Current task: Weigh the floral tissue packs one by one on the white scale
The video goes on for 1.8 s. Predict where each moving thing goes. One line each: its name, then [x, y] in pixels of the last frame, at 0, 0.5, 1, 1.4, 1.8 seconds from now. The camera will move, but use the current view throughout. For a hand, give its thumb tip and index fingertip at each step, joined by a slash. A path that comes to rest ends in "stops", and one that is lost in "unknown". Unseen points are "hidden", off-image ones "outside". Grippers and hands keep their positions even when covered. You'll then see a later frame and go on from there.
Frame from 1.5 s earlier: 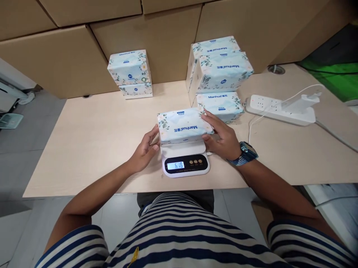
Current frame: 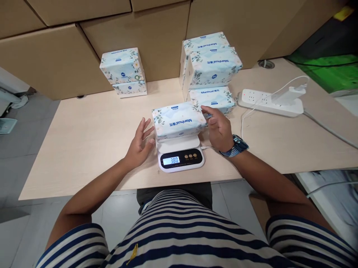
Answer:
right hand: [208, 121]/[198, 107] [214, 117]/[198, 109] [213, 117]/[197, 110] [214, 117]/[198, 110] [211, 119]/[198, 110]

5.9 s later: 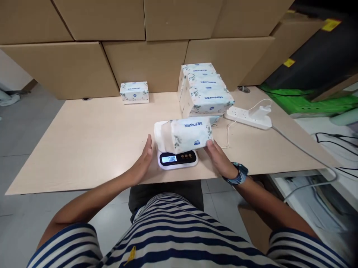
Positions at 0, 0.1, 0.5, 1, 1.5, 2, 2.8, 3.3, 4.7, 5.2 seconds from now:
floral tissue pack: [187, 135] [181, 136] [174, 126] [178, 126] [178, 127] [174, 131] [174, 131] [174, 130] [217, 121] [212, 131]
left hand: [147, 151]/[148, 137] [154, 148]/[154, 128] [151, 134]/[156, 119] [154, 135]/[162, 120] [147, 129]/[158, 124] [137, 121]/[153, 130] [137, 126]/[151, 121] [146, 125]/[163, 122] [189, 132]/[192, 108] [196, 119]/[202, 119]
right hand: [209, 141]/[196, 126] [206, 138]/[196, 122] [188, 135]/[187, 116] [199, 131]/[190, 120] [208, 125]/[192, 121] [200, 126]/[190, 125] [202, 124]/[190, 126] [203, 124]/[189, 126] [236, 158]/[241, 123] [220, 144]/[225, 129]

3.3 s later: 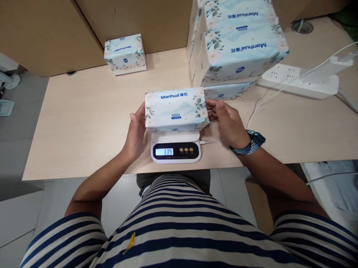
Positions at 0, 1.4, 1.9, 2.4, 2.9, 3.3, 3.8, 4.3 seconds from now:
floral tissue pack: [176, 109] [249, 97] [232, 109] [227, 102] [230, 107] stops
floral tissue pack: [125, 54] [125, 54] [125, 54] [125, 54] [125, 54] [125, 54] [123, 59] [88, 6]
left hand: [130, 108]/[159, 100] [191, 132]/[203, 74] [209, 93]/[217, 90] [217, 108]/[211, 94] [202, 97]/[188, 65] [96, 56]/[95, 57] [99, 61]/[101, 61] [59, 15]/outside
right hand: [219, 99]/[198, 102] [267, 156]/[289, 96] [239, 126]/[251, 102] [239, 117]/[273, 94] [248, 114]/[312, 73] [165, 1]/[164, 14] [151, 38]/[153, 46] outside

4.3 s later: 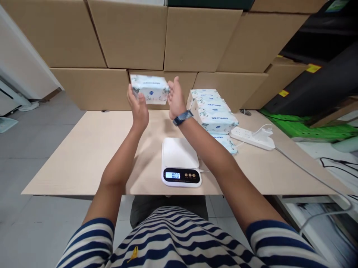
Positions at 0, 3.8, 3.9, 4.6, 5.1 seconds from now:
floral tissue pack: [149, 89] [190, 142] [191, 142] [188, 141] [228, 134]
right hand: [178, 75]/[165, 80] [203, 151]/[200, 143] [202, 150]/[199, 142] [199, 157]/[198, 133] [240, 148]/[246, 127]

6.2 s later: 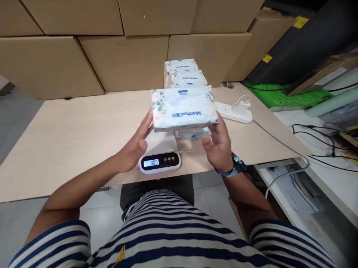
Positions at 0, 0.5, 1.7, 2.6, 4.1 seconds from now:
floral tissue pack: [184, 109] [156, 128] [163, 125] [163, 125] [132, 118]
left hand: [141, 145]/[154, 109] [116, 143]/[139, 127] [122, 134]/[138, 129] [135, 143]/[143, 127] [112, 139]/[113, 115]
right hand: [200, 141]/[213, 108] [172, 137]/[171, 122] [180, 136]/[179, 123] [182, 135]/[182, 118] [149, 134]/[154, 118]

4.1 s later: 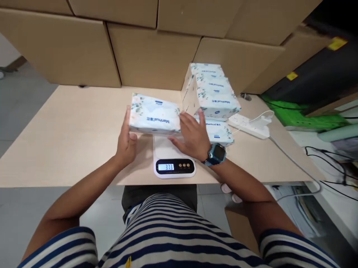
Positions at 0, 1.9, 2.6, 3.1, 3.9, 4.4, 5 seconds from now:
floral tissue pack: [155, 115] [136, 108] [135, 91] [135, 90] [130, 86] [139, 81] [139, 81]
left hand: [136, 136]/[136, 109] [115, 112]/[124, 110] [125, 116]/[123, 112] [125, 117]/[122, 111] [123, 114]/[121, 111] [145, 126]/[143, 116] [209, 123]/[193, 121]
right hand: [169, 134]/[174, 118] [144, 117]/[137, 104] [142, 98]/[137, 86] [142, 95]/[137, 85] [136, 91]/[132, 79] unknown

